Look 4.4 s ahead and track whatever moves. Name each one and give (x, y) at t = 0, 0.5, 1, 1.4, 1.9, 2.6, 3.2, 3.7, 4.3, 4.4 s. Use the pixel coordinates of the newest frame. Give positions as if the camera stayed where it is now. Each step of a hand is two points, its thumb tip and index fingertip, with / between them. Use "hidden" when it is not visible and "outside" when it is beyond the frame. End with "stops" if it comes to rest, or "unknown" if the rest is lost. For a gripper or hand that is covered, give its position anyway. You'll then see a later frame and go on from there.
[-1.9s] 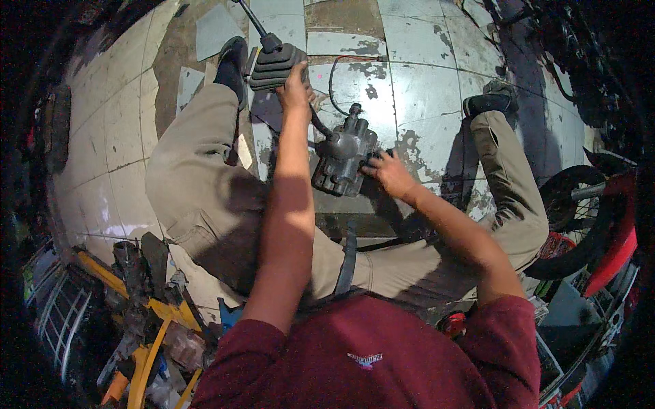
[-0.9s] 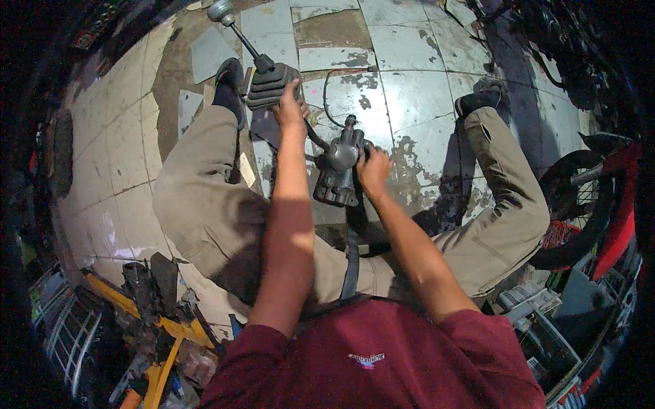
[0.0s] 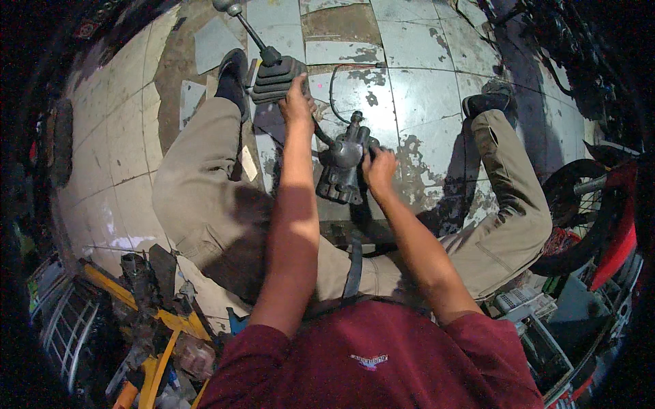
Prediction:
small dark scraping tool: (369, 149) (370, 147) (365, 158) (363, 138) (369, 150) (369, 147) (368, 164) (388, 151) hidden hidden
left hand: (302, 76)/(302, 87) (304, 78)/(302, 86) (302, 77)/(303, 83) (301, 77)/(303, 82) (302, 79)/(306, 85) (304, 77)/(303, 91) (305, 77)/(307, 85) (277, 87)/(278, 97) stops
right hand: (368, 153)/(373, 148) (368, 150)/(373, 144) (366, 161)/(368, 150) (364, 158)/(363, 139) (369, 162)/(366, 146) (370, 153)/(368, 140) (373, 175)/(372, 162) (384, 154)/(388, 148) (352, 180)/(359, 146) (352, 183)/(358, 150)

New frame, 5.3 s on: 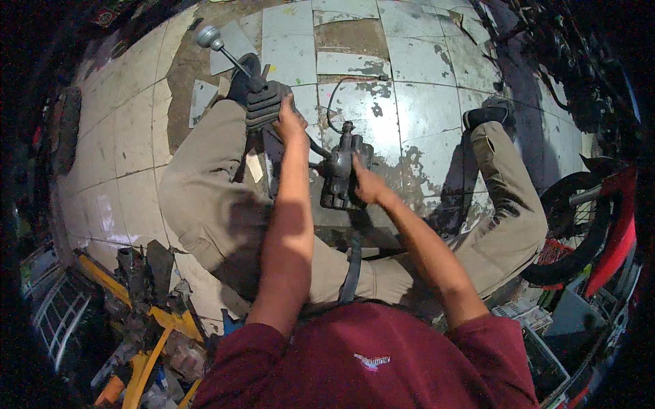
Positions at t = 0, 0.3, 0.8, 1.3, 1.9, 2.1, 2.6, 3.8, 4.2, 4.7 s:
small dark scraping tool: hidden hidden hidden (383, 142) (357, 152) (362, 158) (366, 167) stops
right hand: (358, 186)/(356, 154) (358, 179)/(356, 147) (362, 147)/(357, 135) (391, 143)/(390, 142) (359, 159)/(371, 154) (362, 164)/(371, 164) (364, 167)/(370, 163) stops

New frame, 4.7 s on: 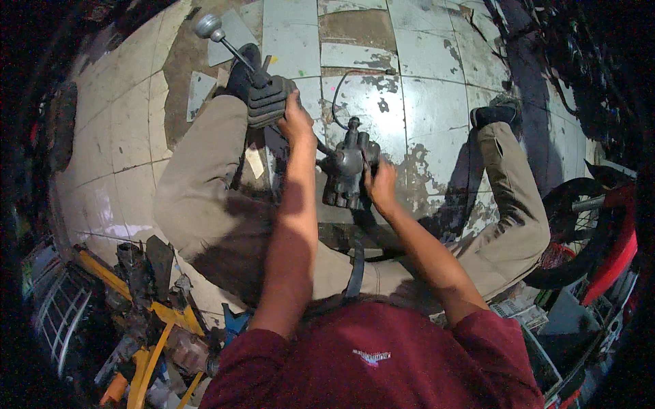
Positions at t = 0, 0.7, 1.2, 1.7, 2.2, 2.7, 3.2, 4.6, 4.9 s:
small dark scraping tool: (372, 168) (371, 158) (368, 166) (365, 150) (390, 163) (369, 160) (366, 149) (364, 162) (367, 162)
left hand: (292, 93)/(293, 103) (298, 93)/(296, 106) (293, 92)/(294, 105) (298, 94)/(299, 100) (295, 90)/(298, 103) (294, 90)/(298, 100) (302, 90)/(303, 100) (306, 108)/(310, 119) (311, 108)/(314, 121)
right hand: (369, 166)/(378, 161) (368, 159)/(373, 152) (368, 163)/(371, 156) (369, 163)/(368, 152) (388, 164)/(388, 159) (371, 166)/(372, 154) (369, 157)/(370, 150) (364, 163)/(365, 155) (367, 163)/(368, 154)

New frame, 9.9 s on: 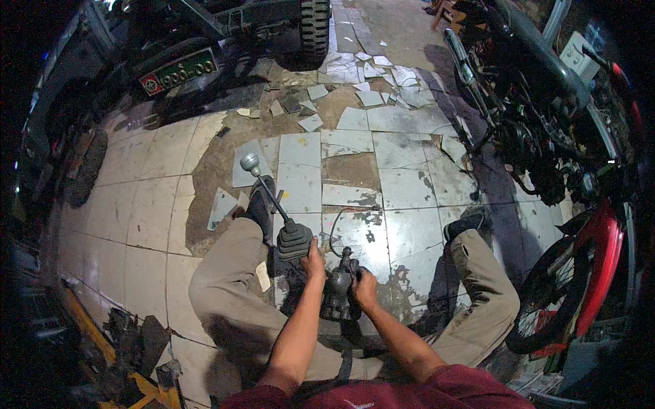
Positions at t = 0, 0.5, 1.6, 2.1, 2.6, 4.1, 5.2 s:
small dark scraping tool: (357, 272) (356, 276) (353, 286) (364, 253) (365, 279) (356, 284) (359, 274)
right hand: (356, 282)/(359, 277) (356, 281)/(360, 277) (355, 285)/(357, 280) (364, 256)/(367, 253) (364, 281)/(367, 277) (359, 284)/(359, 278) (360, 282)/(360, 276)

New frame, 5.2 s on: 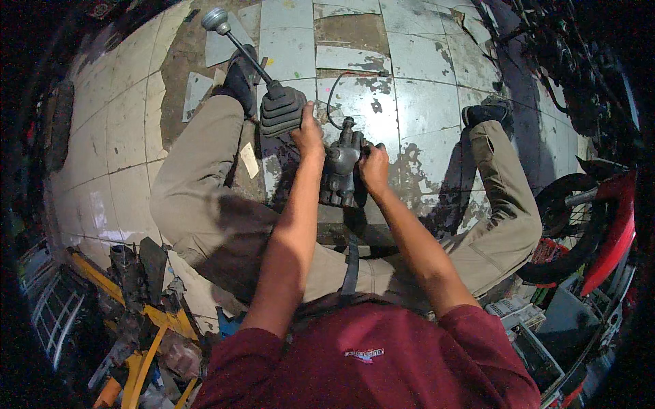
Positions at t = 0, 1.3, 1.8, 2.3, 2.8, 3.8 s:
small dark scraping tool: (365, 150) (402, 138) (389, 152) (351, 155) (353, 140) (359, 164)
left hand: (306, 106)/(311, 120) (297, 104)/(297, 118) (288, 100)/(289, 111) (287, 101)/(288, 113) (301, 105)/(300, 119) (306, 103)/(306, 120)
right hand: (367, 160)/(367, 153) (399, 138)/(403, 138) (392, 161)/(394, 154) (356, 160)/(353, 148) (355, 157)/(351, 142) (362, 170)/(361, 160)

